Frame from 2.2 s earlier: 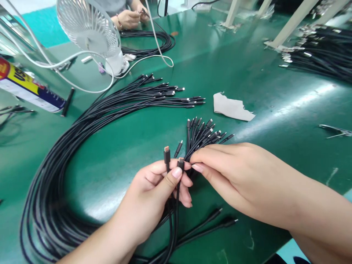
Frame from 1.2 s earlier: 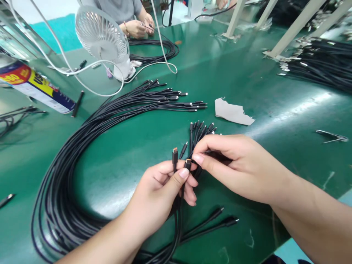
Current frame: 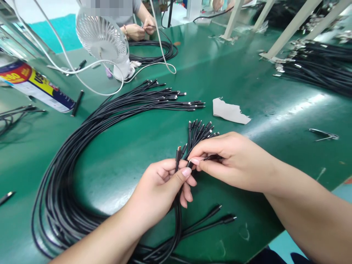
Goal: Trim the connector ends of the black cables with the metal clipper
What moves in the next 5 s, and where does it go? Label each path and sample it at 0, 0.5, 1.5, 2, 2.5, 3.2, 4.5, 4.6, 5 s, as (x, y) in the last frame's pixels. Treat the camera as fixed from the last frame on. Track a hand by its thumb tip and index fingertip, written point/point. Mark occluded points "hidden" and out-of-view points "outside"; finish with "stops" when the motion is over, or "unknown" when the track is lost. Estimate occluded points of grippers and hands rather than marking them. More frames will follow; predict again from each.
bundle of black cables: (59, 163) (59, 163) (59, 163) (59, 163) (43, 202) (52, 205) (55, 201) (52, 197) (89, 158)
slim dark metal clipper: (212, 158) (207, 157) (200, 116) (215, 122) (230, 129) stops
right hand: (195, 160)/(191, 169) (194, 158)/(189, 165) (196, 122)/(197, 115) unknown

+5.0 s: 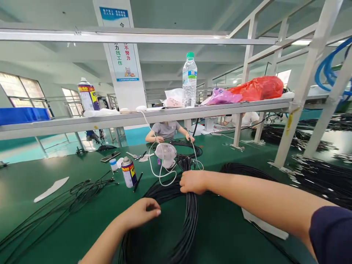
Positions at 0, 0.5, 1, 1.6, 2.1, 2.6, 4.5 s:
bundle of black cables: (135, 235) (184, 223) (184, 222) (185, 221) (183, 210) (144, 208) (188, 190)
left hand: (163, 217)/(162, 209) (174, 189)/(174, 183) (179, 195)/(178, 188) (182, 197)/(182, 189) unknown
right hand: (188, 195)/(182, 190) (184, 194)/(180, 189) (183, 195)/(179, 190) (197, 194)/(192, 187) (205, 198)/(201, 192) (193, 187)/(190, 183) (268, 183)/(270, 180)

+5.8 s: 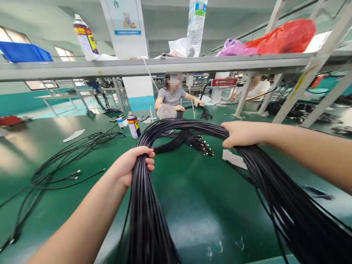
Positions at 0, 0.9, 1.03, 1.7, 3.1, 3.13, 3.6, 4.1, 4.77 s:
thick bundle of black cables: (184, 125) (167, 142) (165, 141) (165, 142) (167, 151) (167, 150) (164, 145) (164, 146) (165, 138)
left hand: (153, 145)/(154, 147) (138, 163)/(138, 163) (136, 161)/(136, 162) (135, 162)/(131, 160) (128, 179)/(125, 178) (128, 177)/(125, 176) (132, 166)/(129, 164) (129, 163)/(126, 162) (135, 157)/(132, 155)

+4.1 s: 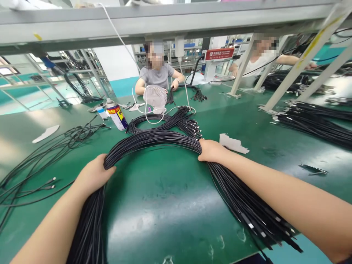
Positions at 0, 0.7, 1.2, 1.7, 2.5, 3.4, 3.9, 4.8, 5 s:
thick bundle of black cables: (154, 139) (155, 129) (148, 127) (152, 132) (158, 132) (159, 132) (148, 130) (143, 133) (144, 132)
left hand: (116, 162)/(112, 160) (122, 153)/(118, 152) (120, 144)/(114, 147) (155, 163)/(145, 163) (199, 164)/(191, 173) (202, 174)/(188, 161) (172, 177)/(168, 166) (124, 191)/(126, 173) (122, 182)/(126, 173)
right hand: (197, 152)/(199, 147) (187, 142)/(189, 140) (176, 147)/(177, 147) (189, 156)/(190, 155) (193, 167)/(191, 169) (194, 169)/(191, 171) (186, 152)/(185, 147) (148, 129)/(148, 125) (149, 127)/(149, 123)

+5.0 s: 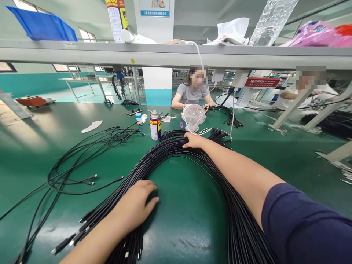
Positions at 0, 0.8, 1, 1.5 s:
left hand: (155, 199)/(157, 188) (143, 175)/(137, 167) (143, 175)/(136, 167) (158, 128)/(156, 126)
right hand: (182, 143)/(182, 139) (184, 137)/(183, 132) stops

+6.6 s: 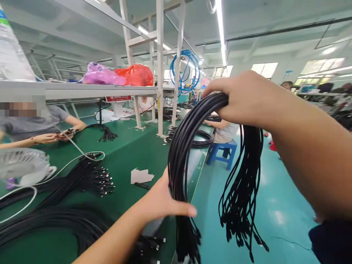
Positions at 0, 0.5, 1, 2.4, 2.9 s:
smaller bundle of black cables: (206, 106) (196, 94) (160, 111) (160, 159) (163, 164)
left hand: (189, 213)/(177, 169) (199, 154)/(196, 153) (209, 200)/(193, 163) (172, 160)/(170, 160) unknown
right hand: (220, 109)/(208, 99) (193, 104)/(185, 94) (158, 107)/(158, 102) (193, 166)/(193, 163) (192, 167)/(193, 168)

